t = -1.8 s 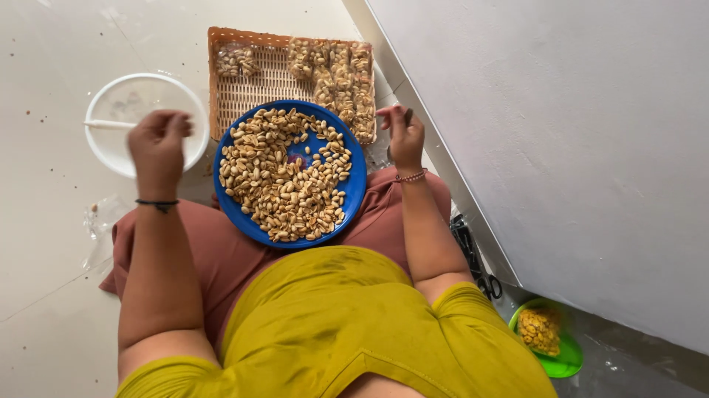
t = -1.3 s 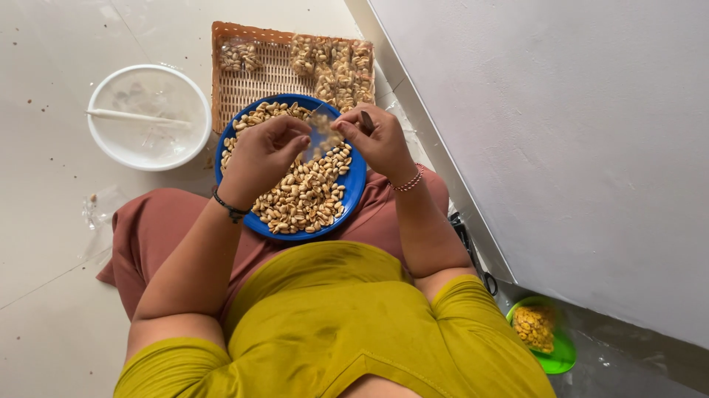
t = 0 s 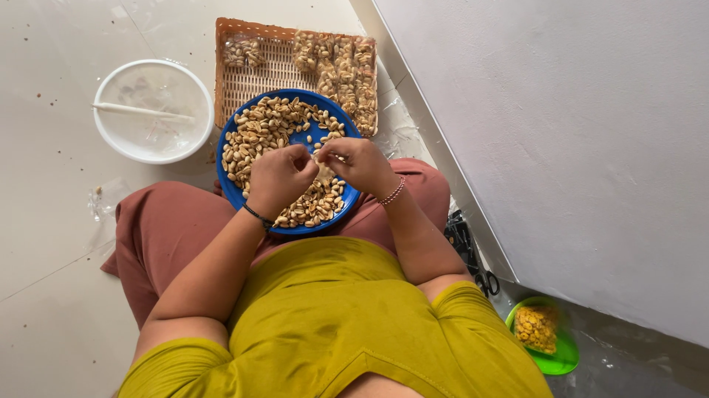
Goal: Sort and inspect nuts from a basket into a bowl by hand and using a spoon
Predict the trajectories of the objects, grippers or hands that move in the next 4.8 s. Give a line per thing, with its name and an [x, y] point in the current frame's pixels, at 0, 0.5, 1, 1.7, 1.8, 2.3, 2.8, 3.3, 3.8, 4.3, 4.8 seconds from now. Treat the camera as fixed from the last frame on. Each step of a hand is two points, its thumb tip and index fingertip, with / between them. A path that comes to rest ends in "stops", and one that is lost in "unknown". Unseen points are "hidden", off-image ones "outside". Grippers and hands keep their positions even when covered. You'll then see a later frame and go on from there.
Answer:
metal spoon: [339, 158] [344, 159] [341, 166] [341, 167] [339, 166] [336, 168] [338, 167] [385, 138] [358, 153] [341, 156] [370, 137]
small clear plastic bag: [320, 166] [318, 166] [320, 165] [320, 166] [318, 166] [316, 168] [315, 168] [298, 155] [274, 141] [276, 134] [283, 140]
left hand: [313, 163]/[307, 169] [326, 175]/[320, 130] [321, 171]/[319, 153] [323, 175]/[321, 156] [323, 172]/[322, 156] [319, 174]/[319, 160] [322, 173]/[319, 159] [310, 157]/[297, 148] [292, 142]/[274, 131] [294, 134]/[276, 125] [301, 143]/[284, 133]
right hand: [326, 157]/[320, 158] [329, 162]/[320, 163] [324, 166]/[319, 169] [324, 170]/[324, 166] [325, 168]/[322, 165] [319, 172]/[317, 164] [320, 170]/[319, 164] [391, 118]/[358, 114] [355, 135]/[351, 151] [345, 135]/[335, 153] [399, 111]/[374, 131]

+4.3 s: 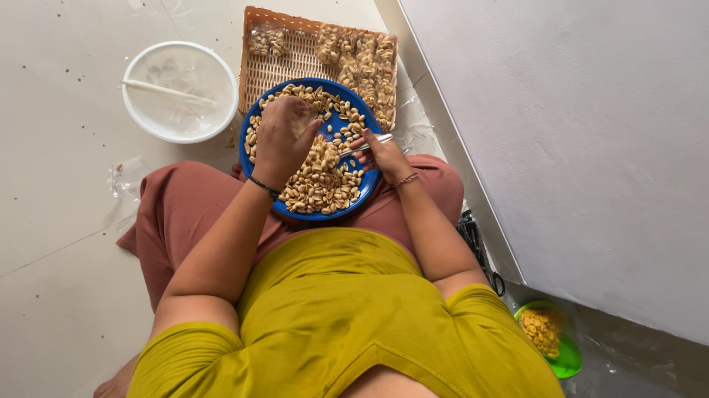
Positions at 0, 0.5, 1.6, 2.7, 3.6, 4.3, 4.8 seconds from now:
metal spoon: [359, 148] [391, 130] [359, 112] [385, 115] [377, 121] [389, 92] [396, 88]
small clear plastic bag: [302, 119] [308, 127] [329, 128] [298, 123] [302, 123] [343, 115] [339, 114]
left hand: [320, 121]/[303, 110] [324, 131]/[309, 119] [344, 140]/[326, 125] [311, 127]/[301, 119] [318, 127]/[304, 118] [354, 129]/[342, 120] [350, 129]/[338, 121]
right hand: [365, 128]/[353, 146] [422, 105]/[395, 124] [359, 93]/[350, 113] [396, 97]/[384, 112] [404, 94]/[378, 114] [397, 70]/[375, 94] [418, 61]/[388, 86]

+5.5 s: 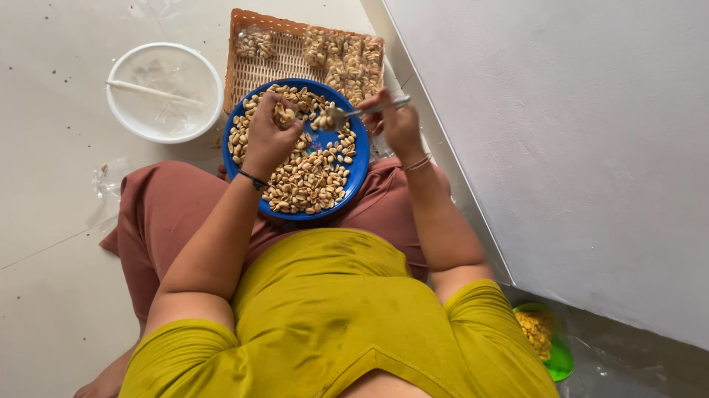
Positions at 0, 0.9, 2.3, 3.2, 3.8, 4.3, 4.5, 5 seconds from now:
metal spoon: [363, 111] [338, 123] [338, 130] [337, 135] [339, 134] [345, 129] [344, 129] [341, 133]
small clear plastic bag: [285, 115] [312, 133] [314, 142] stops
left hand: [300, 124]/[291, 111] [319, 154]/[331, 93] [306, 128]/[310, 130] [315, 138]/[319, 142] [316, 140]/[317, 131] [316, 139]/[315, 130] stops
right hand: [385, 86]/[362, 102] [317, 142]/[319, 125] [314, 146]/[318, 138] [315, 149]/[318, 146] [316, 145]/[318, 138] [321, 136]/[322, 135] [316, 140]/[319, 133] [319, 143]/[318, 137]

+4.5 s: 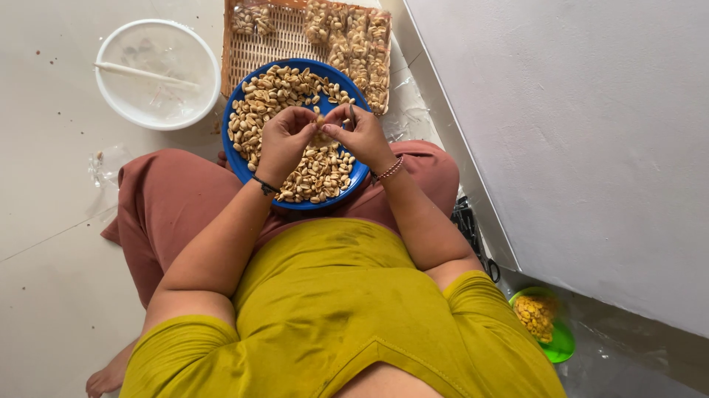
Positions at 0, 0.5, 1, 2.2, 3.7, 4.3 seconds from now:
metal spoon: [351, 116] [348, 120] [341, 125] [343, 124] [407, 52] [403, 52]
small clear plastic bag: [320, 133] [323, 132] [318, 137] [320, 140] [310, 33] [314, 39]
left hand: [318, 126]/[318, 116] [322, 128]/[320, 111] [320, 136]/[315, 121] [318, 135]/[320, 118] [307, 39]/[309, 41] [309, 43]/[300, 23]
right hand: [322, 128]/[325, 120] [325, 130]/[323, 124] [321, 135]/[325, 131] [322, 131]/[324, 131] [388, 34]/[382, 42] [383, 37]/[378, 45]

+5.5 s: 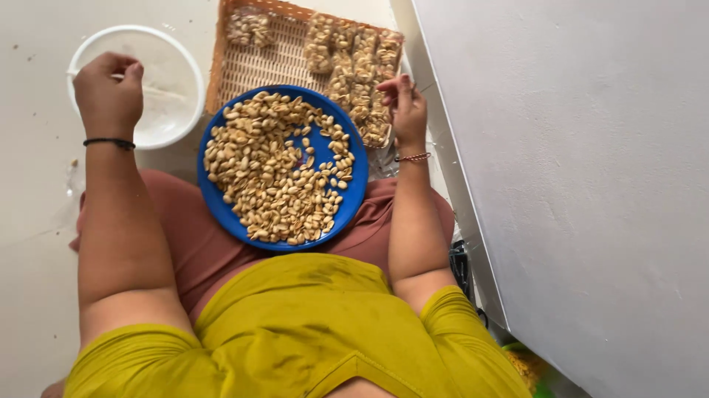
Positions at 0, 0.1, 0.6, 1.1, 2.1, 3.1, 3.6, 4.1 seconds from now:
metal spoon: [399, 108] [404, 103] [396, 106] [397, 110] [357, 160] [329, 179] [318, 186] [320, 181]
small clear plastic bag: hidden hidden [172, 111] [169, 106] [307, 158] [294, 170] [299, 176] [299, 176]
left hand: [135, 67]/[140, 67] [133, 92]/[131, 91] [185, 121]/[171, 123] [160, 112]/[161, 107] [276, 153]/[274, 135] [294, 176]/[289, 179] [301, 184]/[290, 185] [309, 175]/[307, 161]
right hand: [405, 78]/[379, 88] [406, 80]/[381, 90] [403, 93]/[382, 104] [394, 96]/[378, 107] [321, 163]/[323, 157] [303, 178]/[298, 182] [313, 180]/[302, 182] [298, 183]/[298, 171]

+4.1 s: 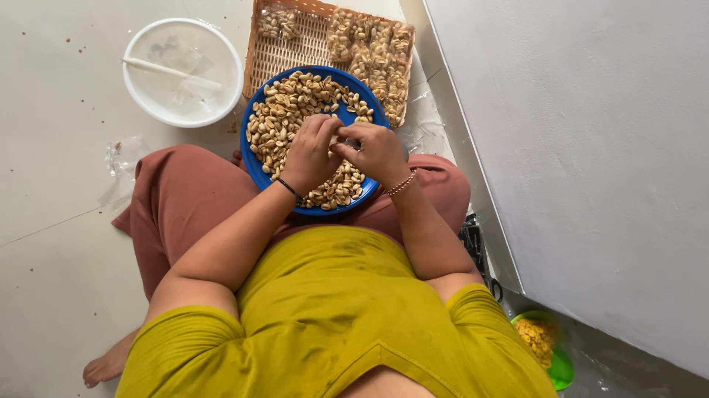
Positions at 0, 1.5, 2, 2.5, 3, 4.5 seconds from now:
metal spoon: [356, 144] [341, 100] [386, 111] [362, 131] [399, 116] [372, 105]
small clear plastic bag: [336, 142] [279, 113] [299, 120] [310, 121] [318, 116] [345, 114]
left hand: [342, 143]/[342, 128] [288, 112]/[280, 104] [306, 123]/[300, 111] [319, 125]/[313, 112] [324, 118]/[320, 110] [353, 114]/[347, 103]
right hand: [337, 146]/[336, 134] [339, 98]/[338, 103] [398, 94]/[385, 104] [367, 107]/[353, 127] [431, 93]/[401, 111] [366, 103]/[372, 103]

